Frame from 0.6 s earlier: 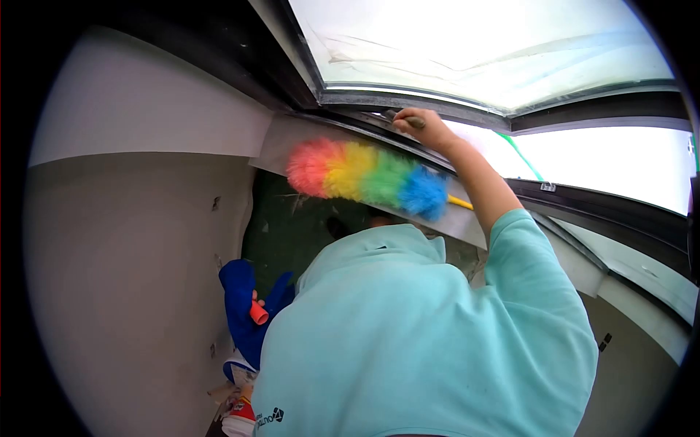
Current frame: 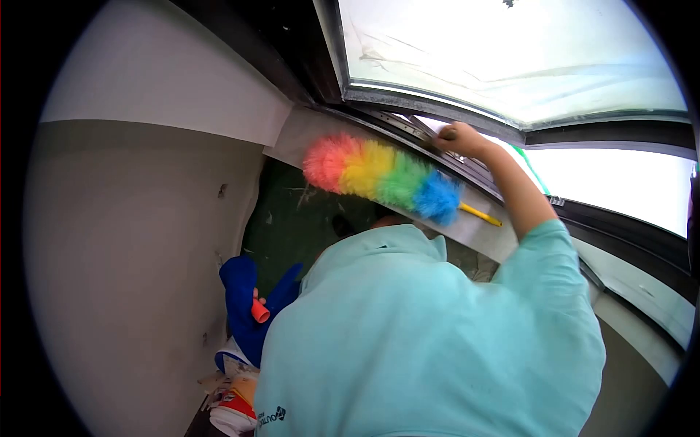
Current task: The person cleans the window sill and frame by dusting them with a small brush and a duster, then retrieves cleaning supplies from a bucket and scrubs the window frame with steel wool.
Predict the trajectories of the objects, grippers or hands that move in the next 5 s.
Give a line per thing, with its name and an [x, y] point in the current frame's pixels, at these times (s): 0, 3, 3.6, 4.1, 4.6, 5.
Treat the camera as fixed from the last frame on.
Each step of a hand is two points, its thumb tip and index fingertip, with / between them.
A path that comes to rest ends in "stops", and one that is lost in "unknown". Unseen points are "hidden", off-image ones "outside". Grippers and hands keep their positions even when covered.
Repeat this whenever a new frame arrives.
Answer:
small paint brush: [441, 139] [513, 171] [508, 181] [514, 176] [512, 180] [518, 170]
blue cloth: [244, 306] hidden hidden [247, 262] hidden hidden
red-handled scraper: [259, 310] hidden hidden [255, 267] hidden hidden
right hand: [436, 144]/[437, 143] [508, 170]/[511, 172] [504, 182]/[507, 180] [512, 172]/[515, 171] [505, 179]/[507, 180] [514, 165]/[517, 166]

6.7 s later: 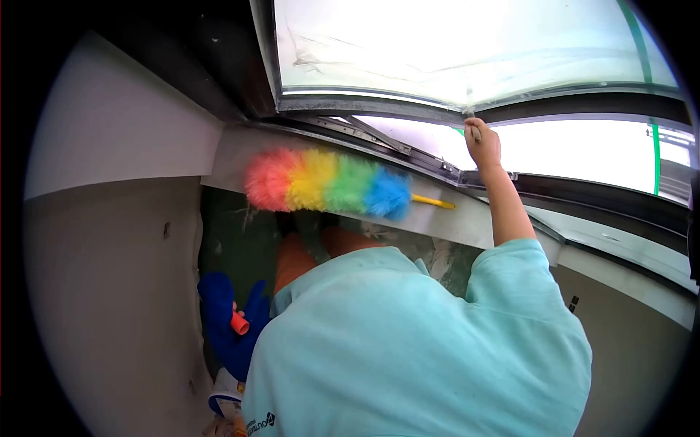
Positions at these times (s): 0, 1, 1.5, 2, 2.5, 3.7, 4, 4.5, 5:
small paint brush: [472, 126] [301, 110] [312, 181] hidden hidden hidden hidden hidden hidden
blue cloth: [227, 326] [235, 339] [226, 325] [318, 276] [416, 298] [538, 335] [518, 362] [520, 379] [511, 396]
red-handled scraper: [238, 322] [241, 337] [258, 335] [417, 345] [449, 312] hidden hidden hidden hidden
left hand: [215, 316]/[228, 307] [224, 331]/[226, 323] [248, 326]/[247, 311] [429, 329]/[436, 305] [496, 344]/[502, 328] [553, 356]/[549, 358] [532, 386]/[527, 387] [523, 399]/[520, 399] [508, 405]/[506, 405]
right hand: [467, 127]/[467, 123] [301, 114]/[297, 116] [330, 203]/[316, 199] [400, 286]/[373, 287] [472, 288]/[461, 285] [465, 361]/[463, 360] [469, 402]/[467, 400] [457, 419]/[455, 418] [461, 401]/[459, 400]

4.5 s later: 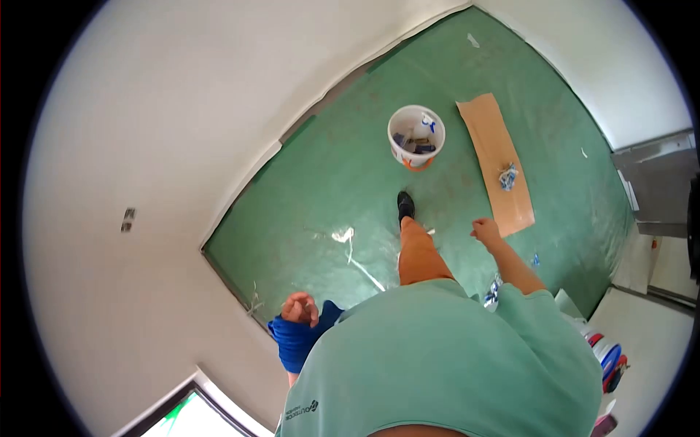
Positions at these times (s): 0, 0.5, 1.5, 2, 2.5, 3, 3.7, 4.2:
blue cloth: [297, 336] [317, 183] [357, 155] [354, 160] [368, 158] [359, 157] [405, 139] [405, 139]
steel wool scrubber: [409, 147] [409, 147] [380, 144] [385, 145] [411, 156] [402, 158] [422, 164] [439, 144]
clear plastic bag with blue contents: [399, 140] [399, 140] [399, 140] [399, 140] [399, 140] [398, 135] [414, 137] [372, 159]
left hand: [296, 303]/[306, 294] [333, 136]/[340, 140] [385, 119]/[382, 112] [376, 128]/[370, 118] [375, 119]/[382, 126] [376, 125]/[378, 129] [407, 133]/[405, 133] [372, 144]/[376, 149]
right hand: [473, 221]/[473, 225] [422, 144]/[424, 147] [390, 133]/[387, 136] [393, 118]/[391, 120] [403, 129]/[404, 128] [401, 133]/[402, 132] [418, 136]/[419, 131] [424, 119]/[430, 120]

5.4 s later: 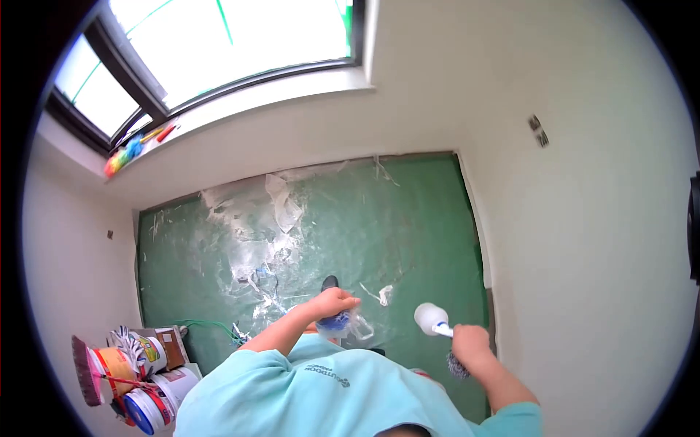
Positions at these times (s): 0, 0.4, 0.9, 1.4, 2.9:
steel wool scrubber: [457, 365] [380, 169] [325, 57] [313, 40] [254, 75]
clear plastic bag with blue contents: [339, 323] [241, 226] [235, 143] [249, 87] [243, 80]
white spray bottle with blue nozzle: [434, 321] [341, 156] [302, 64] [294, 49] [317, 59]
left hand: [359, 303]/[351, 311] [246, 201]/[250, 204] [228, 131]/[232, 133] [245, 80]/[249, 83] [253, 73]/[254, 77]
right hand: [460, 337]/[460, 339] [367, 140]/[369, 143] [311, 49]/[313, 50] [299, 35]/[299, 37] [322, 44]/[329, 39]

